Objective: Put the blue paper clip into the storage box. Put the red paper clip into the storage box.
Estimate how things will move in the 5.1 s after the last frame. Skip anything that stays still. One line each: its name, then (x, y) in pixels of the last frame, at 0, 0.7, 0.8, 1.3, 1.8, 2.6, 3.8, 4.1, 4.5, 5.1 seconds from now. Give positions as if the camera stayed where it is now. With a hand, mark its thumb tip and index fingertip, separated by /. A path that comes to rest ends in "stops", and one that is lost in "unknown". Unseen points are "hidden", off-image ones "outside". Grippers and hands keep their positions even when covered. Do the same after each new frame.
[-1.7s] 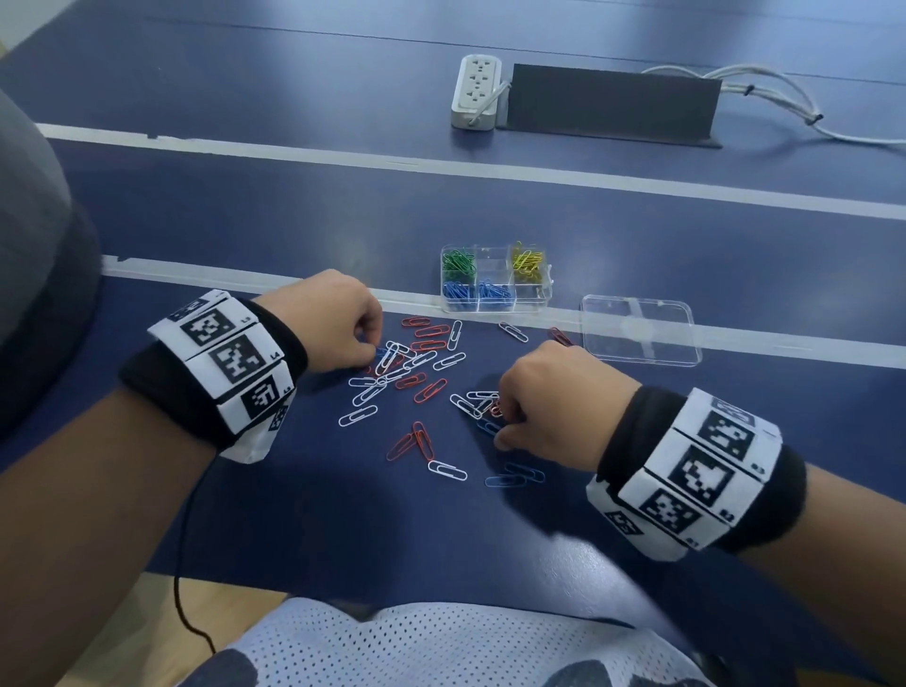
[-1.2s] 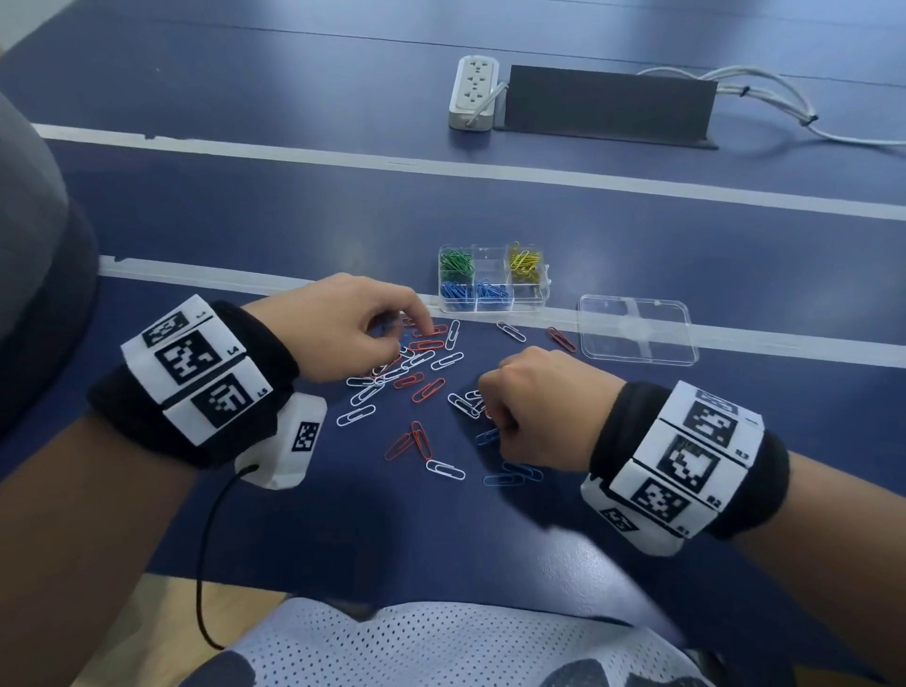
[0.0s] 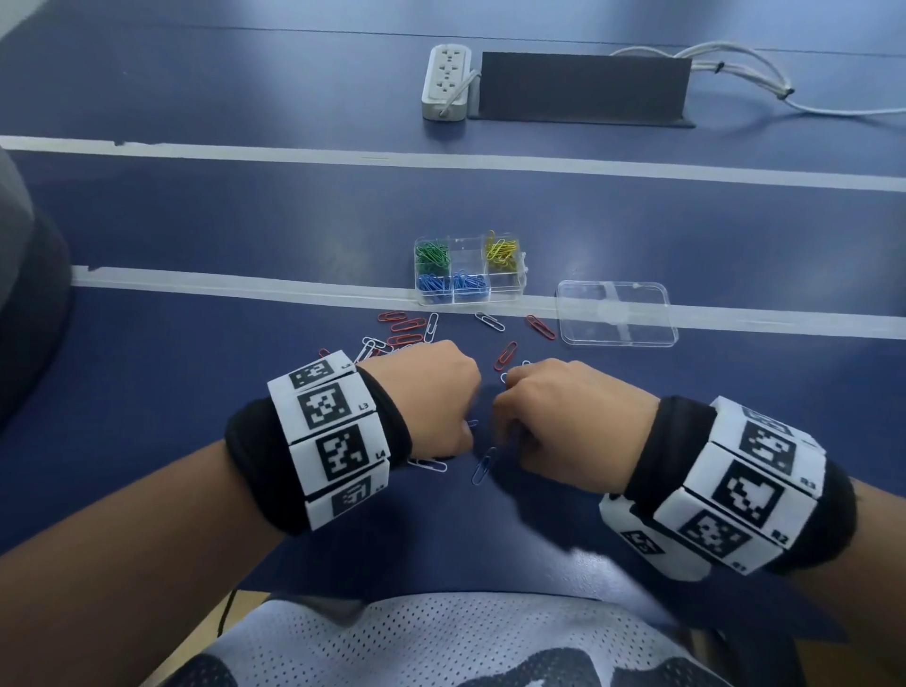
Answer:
left hand: (467, 417)/(447, 419) (422, 281)/(442, 285) (421, 258)/(441, 268) (435, 255)/(462, 236) (435, 262)/(457, 260) (416, 323)/(406, 311) (376, 296)/(389, 299) (363, 291)/(373, 303) (377, 334)/(379, 318) (364, 326)/(356, 323)
right hand: (513, 435)/(492, 444) (480, 425)/(458, 438) (485, 343)/(456, 351) (470, 235)/(450, 230) (495, 254)/(464, 264) (519, 328)/(501, 332) (466, 341)/(456, 356) (425, 304)/(411, 326) (388, 318)/(392, 313) (394, 305)/(399, 320)

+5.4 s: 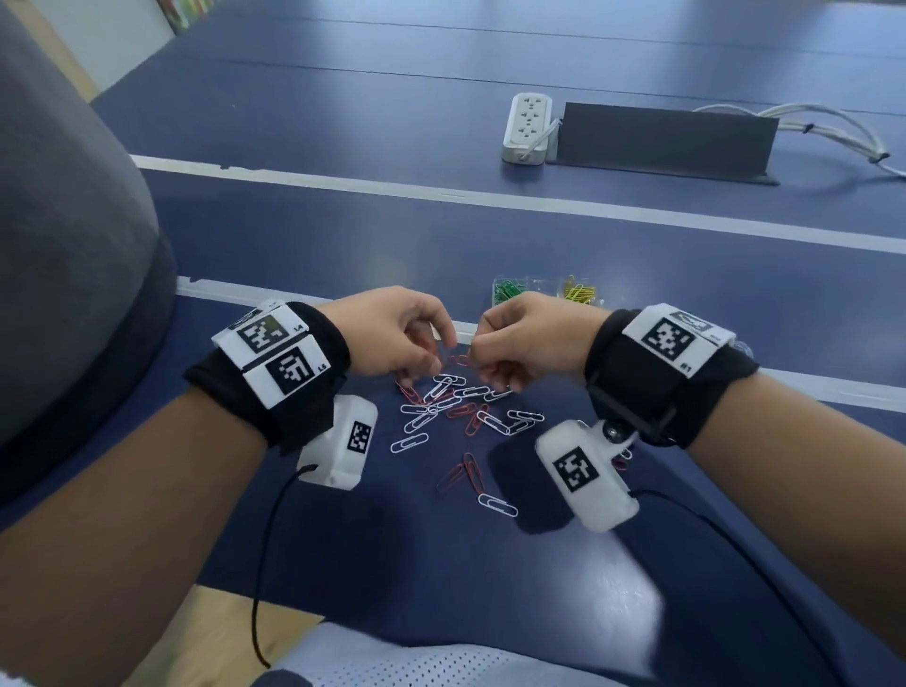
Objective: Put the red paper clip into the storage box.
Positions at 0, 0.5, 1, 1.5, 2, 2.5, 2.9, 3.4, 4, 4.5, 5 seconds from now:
left hand: (435, 367)/(452, 353) (423, 363)/(409, 362) (409, 391)/(398, 390) (489, 313)/(485, 309) (524, 268)/(523, 266) (563, 282)/(582, 270) (544, 228)/(557, 232) (523, 265)/(512, 265) (560, 269)/(552, 272) (491, 395)/(493, 395) (480, 413)/(473, 421)
right hand: (470, 363)/(480, 364) (458, 356)/(462, 372) (453, 414)/(470, 407) (527, 290)/(513, 284) (551, 277)/(533, 254) (593, 272)/(581, 254) (610, 270)/(592, 258) (600, 279)/(584, 267) (601, 330)/(587, 325) (596, 458)/(603, 455) (541, 463)/(532, 452)

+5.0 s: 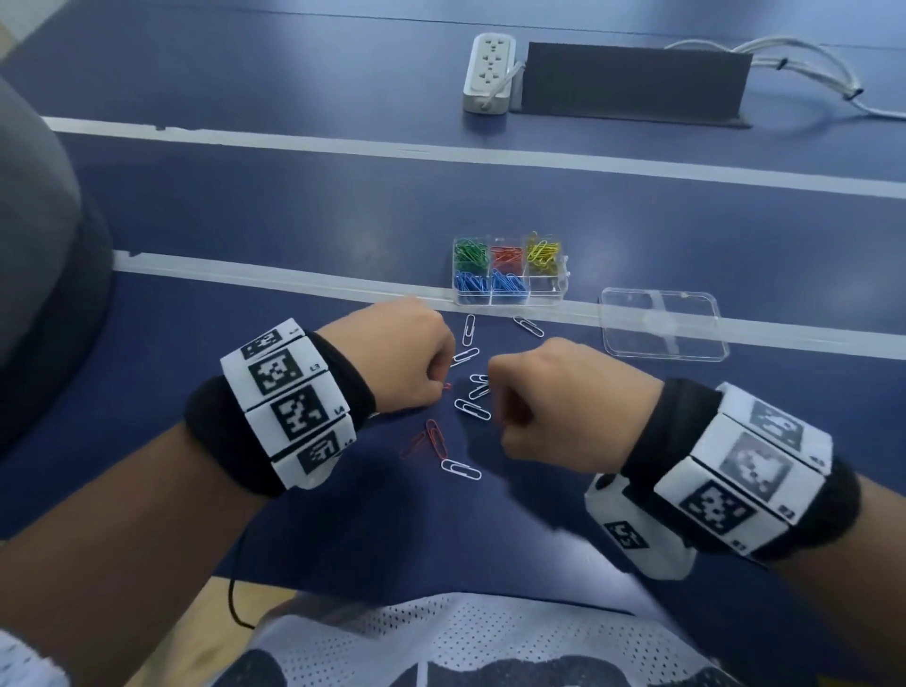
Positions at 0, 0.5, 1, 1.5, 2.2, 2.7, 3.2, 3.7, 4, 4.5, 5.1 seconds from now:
red paper clip: (398, 363) (398, 363) hidden hidden (384, 343) (375, 337) (370, 345) (352, 352) (357, 343) hidden hidden
left hand: (441, 379)/(433, 387) (386, 341)/(393, 353) (397, 349)/(395, 356) (379, 329)/(390, 337) (373, 346)/(376, 342) (365, 319)/(386, 321) (363, 345)/(364, 343) (356, 353)/(336, 358) (361, 347)/(339, 349) (478, 237)/(485, 240) (488, 223)/(499, 229)
right hand: (499, 425)/(492, 415) (400, 454)/(410, 418) (405, 424)/(403, 413) (405, 409)/(390, 418) (434, 425)/(407, 435) (451, 404)/(416, 415) (464, 397)/(431, 410) (479, 355)/(437, 368) (521, 213)/(481, 215) (541, 192)/(503, 198) (566, 214)/(525, 219)

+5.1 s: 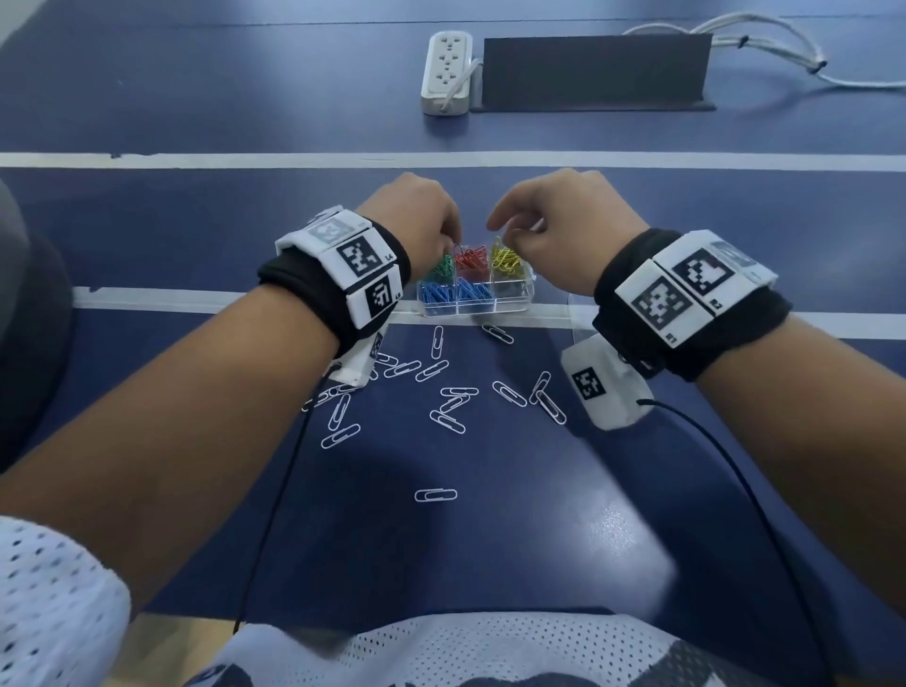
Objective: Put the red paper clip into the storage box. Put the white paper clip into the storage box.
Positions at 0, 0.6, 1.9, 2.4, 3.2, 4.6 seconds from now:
white paper clip: (437, 341) (437, 341) (448, 328) (410, 343) hidden hidden
left hand: (449, 232)/(462, 236) (459, 253)/(470, 238) (443, 327)/(458, 325) (436, 356)/(427, 355) (453, 352)/(465, 370) (503, 250)/(528, 251)
right hand: (523, 220)/(483, 227) (504, 302)/(487, 318) (533, 394)/(509, 394) (488, 384)/(484, 384) (523, 377)/(522, 383) (542, 236)/(497, 230)

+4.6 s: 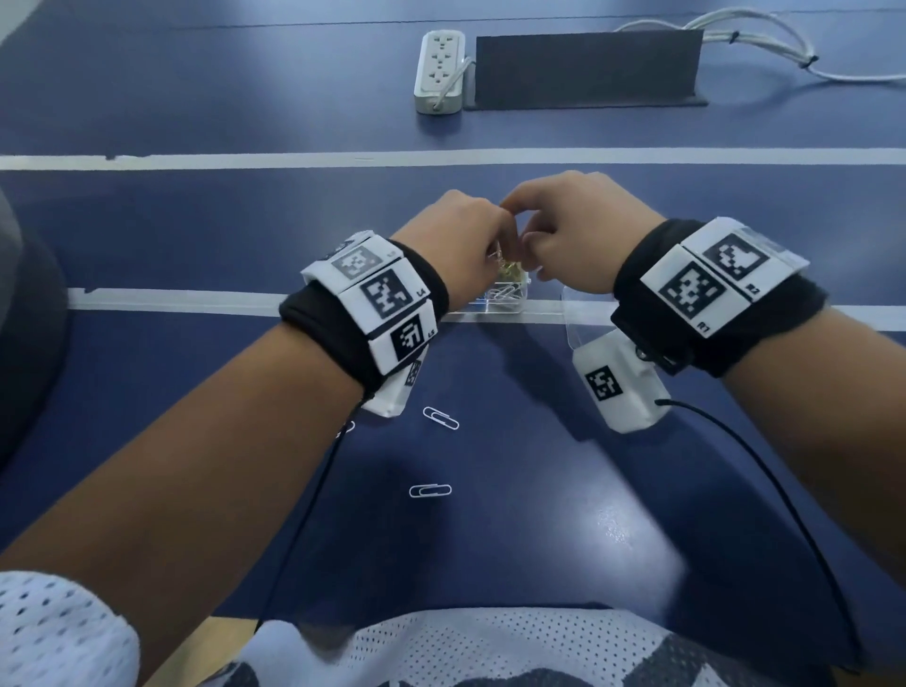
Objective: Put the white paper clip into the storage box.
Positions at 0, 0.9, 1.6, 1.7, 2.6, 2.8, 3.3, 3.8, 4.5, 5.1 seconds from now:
left hand: (495, 246)/(521, 247) (395, 347)/(403, 348) (360, 356)/(371, 359) (356, 355)/(362, 363) (323, 413)/(323, 388) (330, 410)/(332, 395) (345, 380)/(359, 385) (484, 253)/(493, 256) (492, 270)/(519, 264) (364, 408)/(359, 394)
right hand: (535, 231)/(490, 226) (440, 381)/(426, 386) (399, 346)/(376, 342) (396, 350)/(376, 345) (332, 372)/(321, 372) (355, 386)/(340, 377) (471, 292)/(459, 292) (506, 255)/(476, 246) (550, 257)/(509, 259) (471, 349)/(456, 358)

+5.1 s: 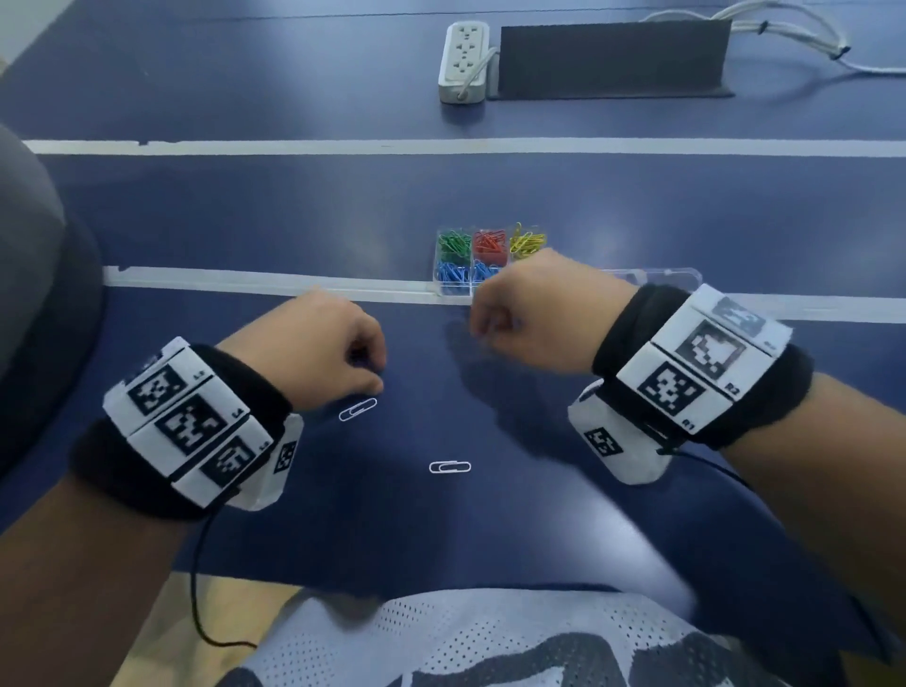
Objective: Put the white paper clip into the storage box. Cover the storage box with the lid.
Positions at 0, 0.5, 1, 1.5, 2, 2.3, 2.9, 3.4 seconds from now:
clear plastic lid: (654, 283) (654, 283) (654, 283) (654, 283) (656, 284) (657, 296) (467, 247) (460, 248)
white paper clip: (358, 409) (370, 411) (457, 339) (544, 266) hidden hidden hidden hidden
left hand: (386, 385)/(382, 371) (376, 410)/(373, 408) (379, 376)/(374, 392) (545, 245)/(547, 252) (526, 263)/(534, 271) (476, 290)/(471, 217) (416, 327)/(404, 262) (418, 330)/(433, 225)
right hand: (494, 328)/(478, 338) (436, 466)/(445, 443) (516, 261)/(524, 274) (577, 263)/(568, 274) (625, 309)/(623, 272) (655, 353)/(637, 296) (495, 280)/(484, 232) (493, 283)/(483, 240)

